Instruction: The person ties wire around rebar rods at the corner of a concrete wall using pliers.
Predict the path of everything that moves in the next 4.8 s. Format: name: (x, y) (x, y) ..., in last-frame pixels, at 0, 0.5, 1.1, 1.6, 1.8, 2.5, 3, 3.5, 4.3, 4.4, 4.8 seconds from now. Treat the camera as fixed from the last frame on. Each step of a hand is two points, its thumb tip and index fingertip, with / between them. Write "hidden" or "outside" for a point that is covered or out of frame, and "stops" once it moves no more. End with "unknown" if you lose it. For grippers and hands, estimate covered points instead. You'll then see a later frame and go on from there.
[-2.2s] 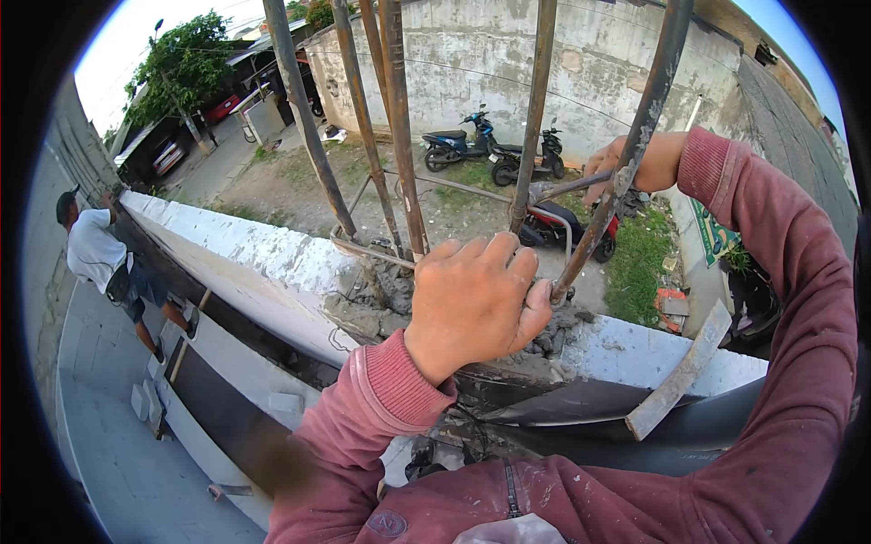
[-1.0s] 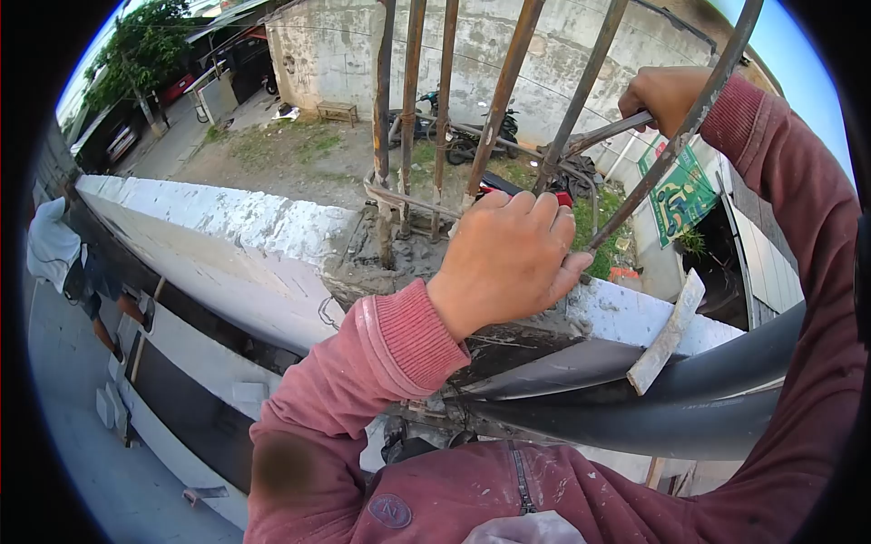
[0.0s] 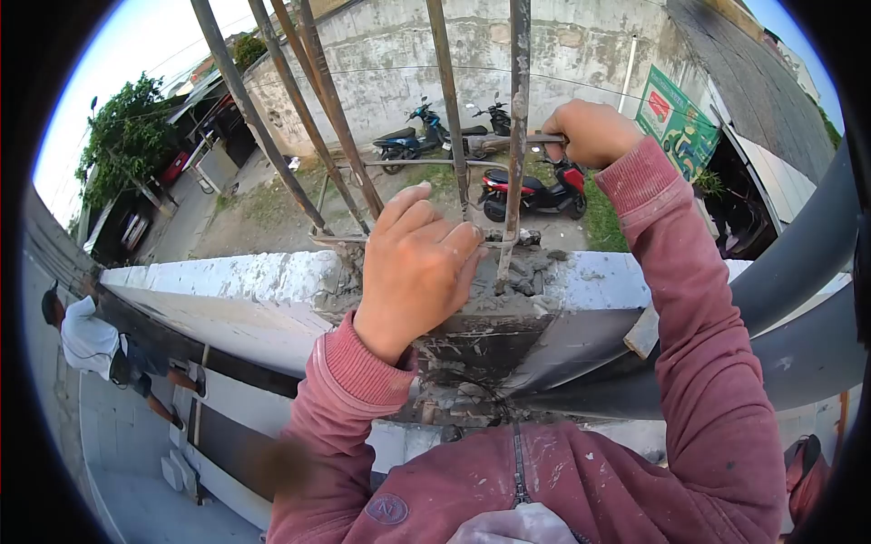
rusty steel pincer pliers: (506, 141) (562, 202) (514, 108) (483, 107) (488, 102) (504, 109) (486, 108) (473, 103) (499, 111) (492, 104) (511, 113)
left hand: (476, 258)/(474, 240) (362, 265)/(268, 213) (274, 320)/(276, 256) (262, 142)/(251, 120) (288, 144)/(287, 125) (288, 156)/(306, 151) stops
right hand: (576, 149)/(565, 152) (611, 219)/(602, 217) (545, 75)/(507, 84) (501, 68)/(457, 87) (486, 61)/(452, 90) (525, 67)/(531, 64) (474, 79)/(461, 80) (467, 75)/(466, 70) (495, 72)/(493, 59) (484, 73)/(481, 58) (521, 63)/(518, 62)

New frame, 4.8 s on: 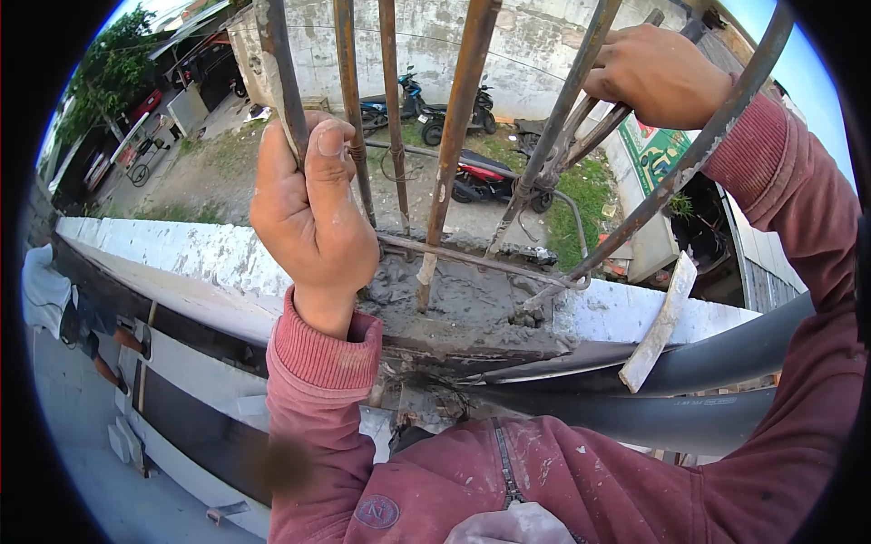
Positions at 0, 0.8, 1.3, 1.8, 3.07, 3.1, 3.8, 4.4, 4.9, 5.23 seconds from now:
rusty steel pincer pliers: (588, 133) (615, 148) (650, 305) (630, 193) (606, 141) (605, 142) (573, 218) (578, 424) (522, 440) (546, 451)
left hand: (322, 126)/(338, 124) (332, 131)/(345, 155) (321, 133)/(335, 156) (332, 130)/(352, 143) (331, 133)/(354, 135) (331, 133)/(355, 135) (335, 134)/(350, 144) (517, 441)/(522, 397) (329, 161)/(340, 117) (392, 182)/(375, 158)
right hand: (618, 85)/(616, 83) (661, 119)/(657, 114) (678, 328)/(677, 320) (678, 200)/(676, 206) (666, 124)/(666, 113) (663, 131)/(668, 120) (602, 245)/(608, 240) (566, 454)/(546, 416) (508, 474)/(485, 441) (527, 479)/(512, 446)

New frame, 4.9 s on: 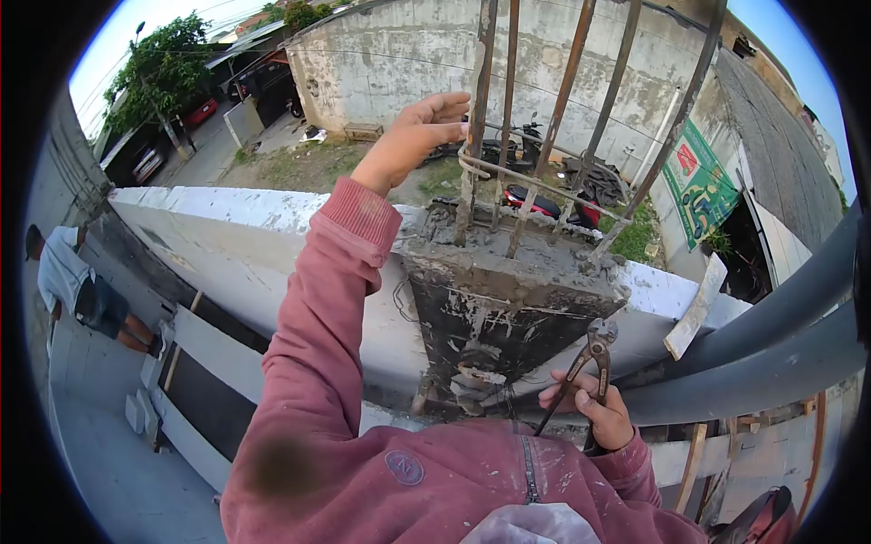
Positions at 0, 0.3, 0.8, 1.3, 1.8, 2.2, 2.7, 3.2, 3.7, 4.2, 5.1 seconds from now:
rusty steel pincer pliers: (591, 364) (609, 385) (620, 402) (609, 385) (595, 361) (438, 359) (342, 127) (413, 106) (415, 106) (429, 128) (417, 160)
left hand: (468, 124)/(470, 103) (502, 149)/(491, 133) (506, 130)/(512, 114) unknown
right hand: (580, 393)/(556, 374) (593, 408)/(576, 387) (607, 416)/(594, 401) unknown

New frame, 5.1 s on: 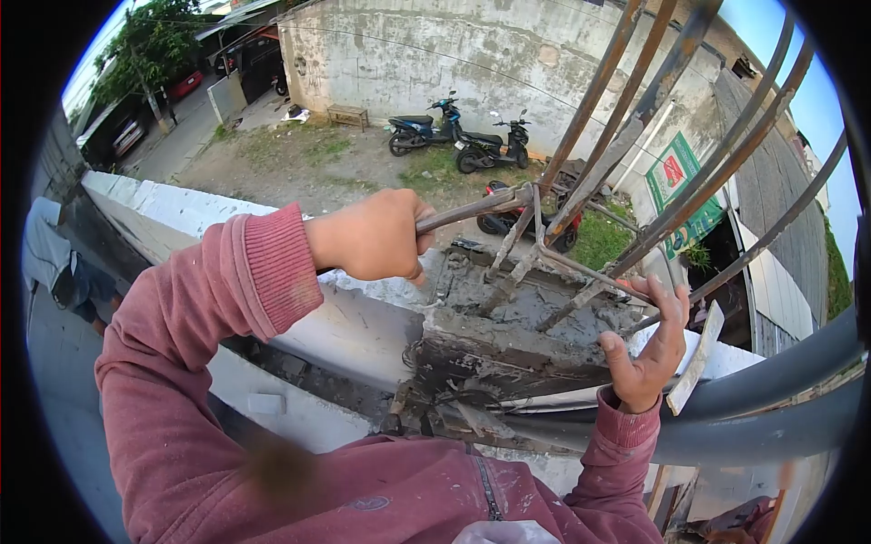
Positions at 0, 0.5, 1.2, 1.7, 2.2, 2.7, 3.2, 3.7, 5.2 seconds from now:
rusty steel pincer pliers: (456, 215) (464, 253) (463, 233) (455, 158) (475, 236) (472, 166) (359, 234) (525, 443) (616, 491)
left hand: (414, 279)/(404, 253) (448, 319)/(428, 296) (449, 274)/(406, 280) (427, 182)/(399, 189) (469, 271)/(427, 287) (421, 201)/(414, 165) (314, 246)/(300, 259) (460, 410)/(489, 384) (533, 176)/(537, 170)
right hand: (600, 332)/(653, 278) (600, 342)/(647, 285) (590, 333)/(639, 283) (600, 344)/(647, 288) (590, 337)/(639, 286) (591, 349)/(642, 288) (481, 429)/(534, 364) (440, 405)/(444, 355) (597, 493)/(585, 466)

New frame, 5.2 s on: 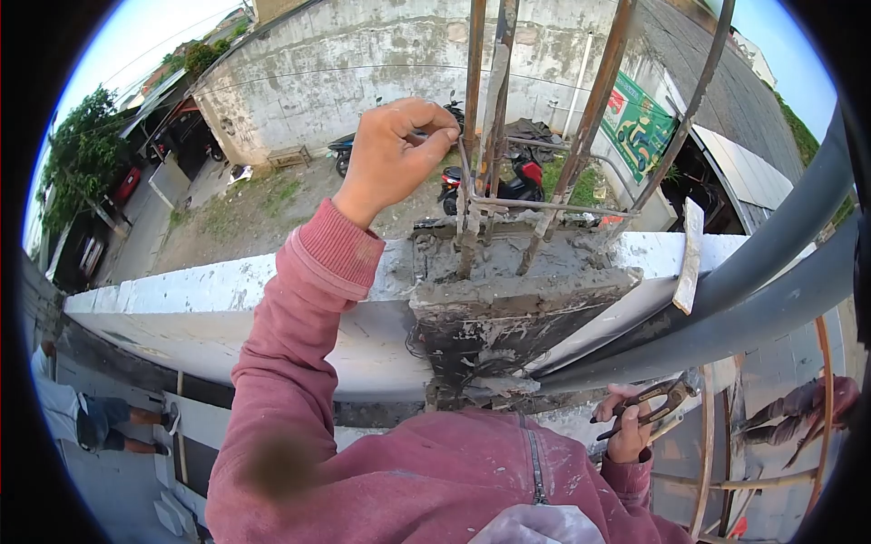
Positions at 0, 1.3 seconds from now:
rusty steel pincer pliers: (653, 401) (631, 392)
left hand: (452, 136)/(454, 130) (421, 114)/(426, 101)

